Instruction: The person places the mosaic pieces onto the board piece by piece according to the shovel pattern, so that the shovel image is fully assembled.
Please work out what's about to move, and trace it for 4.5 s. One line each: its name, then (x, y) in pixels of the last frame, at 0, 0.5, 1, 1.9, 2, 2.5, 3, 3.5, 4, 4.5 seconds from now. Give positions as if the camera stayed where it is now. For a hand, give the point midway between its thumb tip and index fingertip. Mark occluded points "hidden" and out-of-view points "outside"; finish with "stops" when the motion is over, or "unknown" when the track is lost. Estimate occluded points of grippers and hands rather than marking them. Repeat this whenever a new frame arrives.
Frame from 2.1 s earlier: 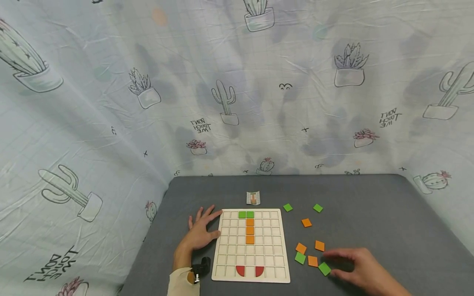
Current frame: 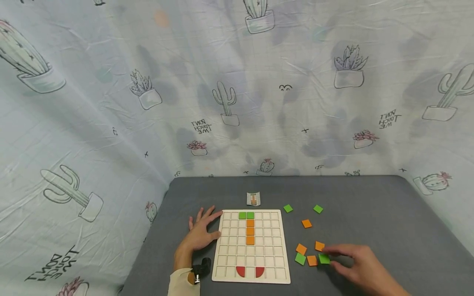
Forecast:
green square tile: (324, 259) (316, 239) (304, 222) (278, 210) (276, 209) (269, 206) (263, 208) (259, 213) stops
right hand: (326, 262) (318, 242) (306, 226) (277, 210) (275, 210) (268, 207) (262, 209) (257, 212) stops

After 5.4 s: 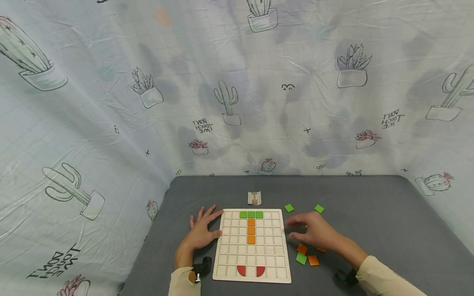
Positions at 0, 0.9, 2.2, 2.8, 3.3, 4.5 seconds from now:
orange square tile: (321, 249) (321, 249) (322, 246) (311, 239) (291, 235) (253, 245)
right hand: (286, 232) (320, 246) (320, 249) (311, 244) (291, 238) (251, 247)

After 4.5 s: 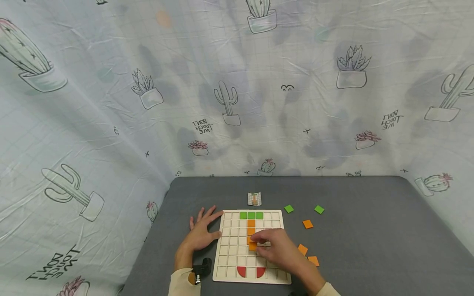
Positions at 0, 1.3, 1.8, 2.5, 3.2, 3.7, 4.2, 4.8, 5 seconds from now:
right hand: (251, 248) (255, 246) (271, 241) (290, 233) (302, 225) (305, 223) (306, 223) (305, 224) (303, 226)

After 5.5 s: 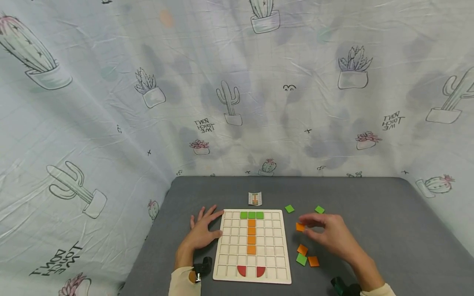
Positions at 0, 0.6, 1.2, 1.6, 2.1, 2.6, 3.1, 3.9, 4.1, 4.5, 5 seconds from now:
orange square tile: (300, 227) (291, 226) (277, 234) (267, 243) (263, 251) stops
right hand: (301, 229) (291, 229) (276, 236) (265, 244) (259, 251) (257, 253) (257, 252) (277, 254) (286, 256) (306, 261) (311, 262)

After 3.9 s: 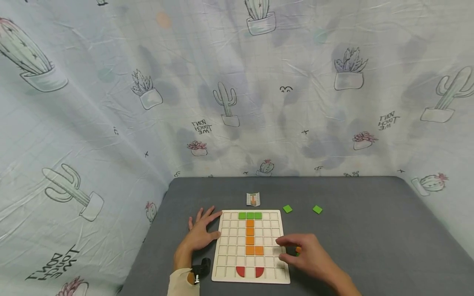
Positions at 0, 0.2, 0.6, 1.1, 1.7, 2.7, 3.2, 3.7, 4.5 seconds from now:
orange square tile: (312, 260) (312, 260) (312, 260) (312, 260) (311, 261) (311, 248) (294, 238) (274, 238) (255, 238)
right hand: (275, 253) (284, 254) (304, 259) (309, 261) (308, 264) (310, 251) (293, 241) (274, 240) (253, 240)

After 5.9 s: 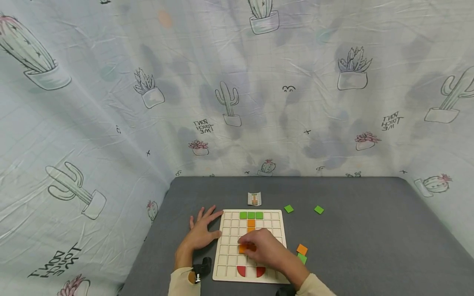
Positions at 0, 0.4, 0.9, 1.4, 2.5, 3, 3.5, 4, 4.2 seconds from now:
right hand: (239, 251) (237, 252) (237, 252) (237, 253) (280, 255) (292, 252) (299, 252) (302, 254) (304, 255)

